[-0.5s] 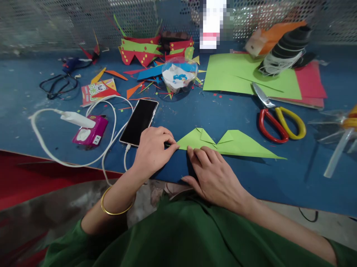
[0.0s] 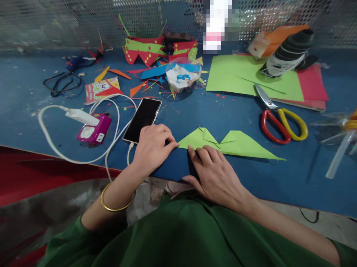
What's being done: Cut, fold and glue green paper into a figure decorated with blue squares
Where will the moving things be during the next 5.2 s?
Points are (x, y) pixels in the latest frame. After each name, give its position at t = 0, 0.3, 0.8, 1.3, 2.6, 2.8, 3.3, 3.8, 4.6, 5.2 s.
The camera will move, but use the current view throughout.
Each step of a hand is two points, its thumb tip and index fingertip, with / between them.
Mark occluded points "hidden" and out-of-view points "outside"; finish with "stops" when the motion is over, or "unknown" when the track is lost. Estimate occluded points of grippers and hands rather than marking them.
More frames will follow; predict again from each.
folded green paper figure: (222, 145) (221, 145) (221, 145) (221, 145) (220, 143) (227, 144) (237, 142) (237, 142) (223, 142) (223, 142)
left hand: (178, 142)/(173, 146) (173, 142)/(171, 146) (171, 153)/(181, 144) (190, 170)/(190, 148) (184, 163)/(181, 143) (196, 148)/(198, 132) (298, 93)/(278, 107) (290, 93)/(265, 110) (219, 174)/(216, 149) (187, 162)/(193, 139)
right hand: (183, 177)/(189, 147) (181, 177)/(187, 147) (183, 174)/(188, 148) (196, 172)/(196, 149) (244, 175)/(246, 155) (263, 157)/(257, 136) (286, 96)/(264, 105) (270, 101)/(258, 104) (219, 180)/(219, 151) (253, 174)/(261, 151)

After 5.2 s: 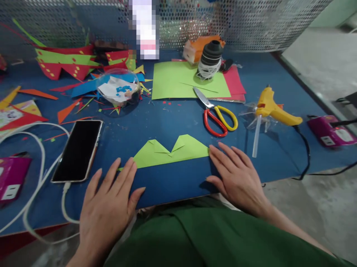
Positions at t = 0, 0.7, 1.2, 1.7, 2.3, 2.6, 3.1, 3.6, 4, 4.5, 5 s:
left hand: (142, 186)/(140, 161) (158, 168)/(162, 164) (161, 165)/(163, 164) (162, 165)/(164, 165) (162, 159)/(162, 163) (161, 158)/(160, 163) (162, 158)/(159, 163) (183, 183)/(177, 157) (186, 189)/(176, 163) (188, 192)/(178, 165) (193, 196)/(181, 158)
right hand: (204, 176)/(207, 151) (188, 167)/(177, 165) (184, 163)/(177, 164) (181, 160)/(177, 162) (178, 156)/(180, 160) (180, 155)/(181, 159) (181, 155)/(181, 159) (181, 154)/(182, 158) (180, 153)/(182, 157) (184, 154)/(186, 158) (191, 153)/(193, 156)

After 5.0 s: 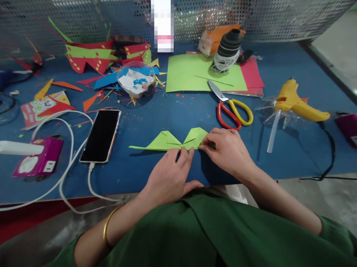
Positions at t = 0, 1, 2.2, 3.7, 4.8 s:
left hand: (202, 184)/(192, 148) (206, 185)/(195, 148) (191, 174)/(189, 152) (170, 148)/(169, 153) (165, 148)/(162, 153)
right hand: (203, 144)/(204, 148) (219, 141)/(224, 145) (189, 176)/(187, 151) (184, 167)/(177, 150) (173, 172)/(170, 151)

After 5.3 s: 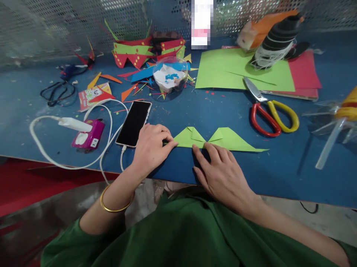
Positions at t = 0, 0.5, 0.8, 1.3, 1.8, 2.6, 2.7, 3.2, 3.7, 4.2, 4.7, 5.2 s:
folded green paper figure: (209, 141) (210, 140) (210, 140) (210, 141) (210, 143) (210, 141) (211, 141) (210, 141) (213, 140) (211, 117) (207, 96) (204, 104)
left hand: (176, 140)/(172, 146) (169, 141)/(165, 144) (190, 166)/(197, 151) (192, 165)/(193, 147) (172, 161)/(168, 140) (211, 171)/(203, 146) (207, 170)/(198, 146) (180, 164)/(175, 143) (207, 151)/(204, 137) (216, 128)/(211, 121) (215, 91)/(209, 94) (223, 90)/(214, 96)
right hand: (196, 166)/(193, 146) (196, 165)/(193, 146) (197, 165)/(194, 148) (198, 166)/(195, 147) (198, 166)/(194, 146) (223, 164)/(221, 146) (230, 164)/(229, 146) (246, 166)/(245, 147) (244, 158)/(241, 146) (258, 143)/(282, 114) (213, 94)/(216, 108) (207, 111)/(220, 122)

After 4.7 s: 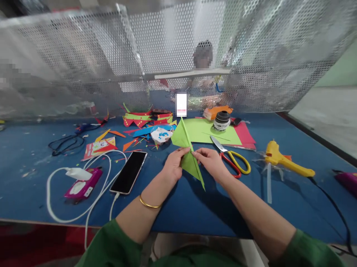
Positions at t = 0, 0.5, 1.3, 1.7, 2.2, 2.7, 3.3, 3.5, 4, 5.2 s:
folded green paper figure: (188, 152) (186, 157) (191, 160) (196, 165) (194, 162) (197, 162) (193, 160) (194, 162) (196, 163) (191, 155)
yellow hot glue gun: (279, 157) (279, 157) (279, 157) (279, 157) (279, 155) (285, 152) (217, 153) (215, 155) (217, 156) (212, 166)
left hand: (193, 148)/(189, 150) (196, 149)/(192, 152) (206, 159)/(200, 158) (209, 168)/(204, 167) (197, 150)/(200, 156) (199, 160)/(204, 157) (197, 154)/(199, 154) (197, 157)/(199, 157) (204, 159)/(202, 157) (196, 156)/(195, 157)
right hand: (190, 152)/(195, 159) (188, 162)/(198, 169) (190, 151)/(198, 150) (206, 118)/(210, 121) (293, 166)/(281, 160) (287, 161)/(292, 152) (202, 159)/(207, 156) (199, 165)/(207, 163) (203, 162)/(207, 161) (204, 170)/(214, 173)

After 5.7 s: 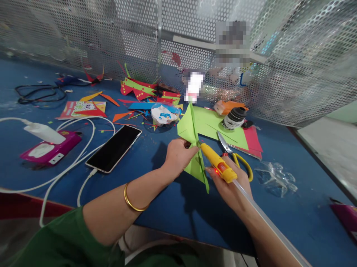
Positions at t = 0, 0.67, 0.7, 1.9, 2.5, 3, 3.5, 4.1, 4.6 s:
folded green paper figure: (194, 146) (193, 147) (193, 147) (194, 147) (193, 146) (192, 146) (193, 150) (194, 150) (198, 153)
yellow hot glue gun: (219, 164) (219, 164) (219, 164) (219, 164) (221, 164) (220, 164) (236, 153) (279, 163) (292, 164)
left hand: (198, 148)/(197, 148) (197, 148)/(197, 148) (197, 148)/(197, 148) (198, 148)/(197, 149) (199, 148)/(196, 151) (198, 148)/(196, 149) (204, 150)/(201, 148) (210, 152)/(203, 148) (212, 153)/(207, 149)
right hand: (208, 167)/(219, 173) (208, 167)/(219, 173) (208, 167)/(219, 173) (207, 167)/(219, 173) (209, 168)/(218, 172) (209, 167)/(219, 172) (222, 155)/(225, 156) (277, 168)/(283, 175) (275, 168)/(275, 157)

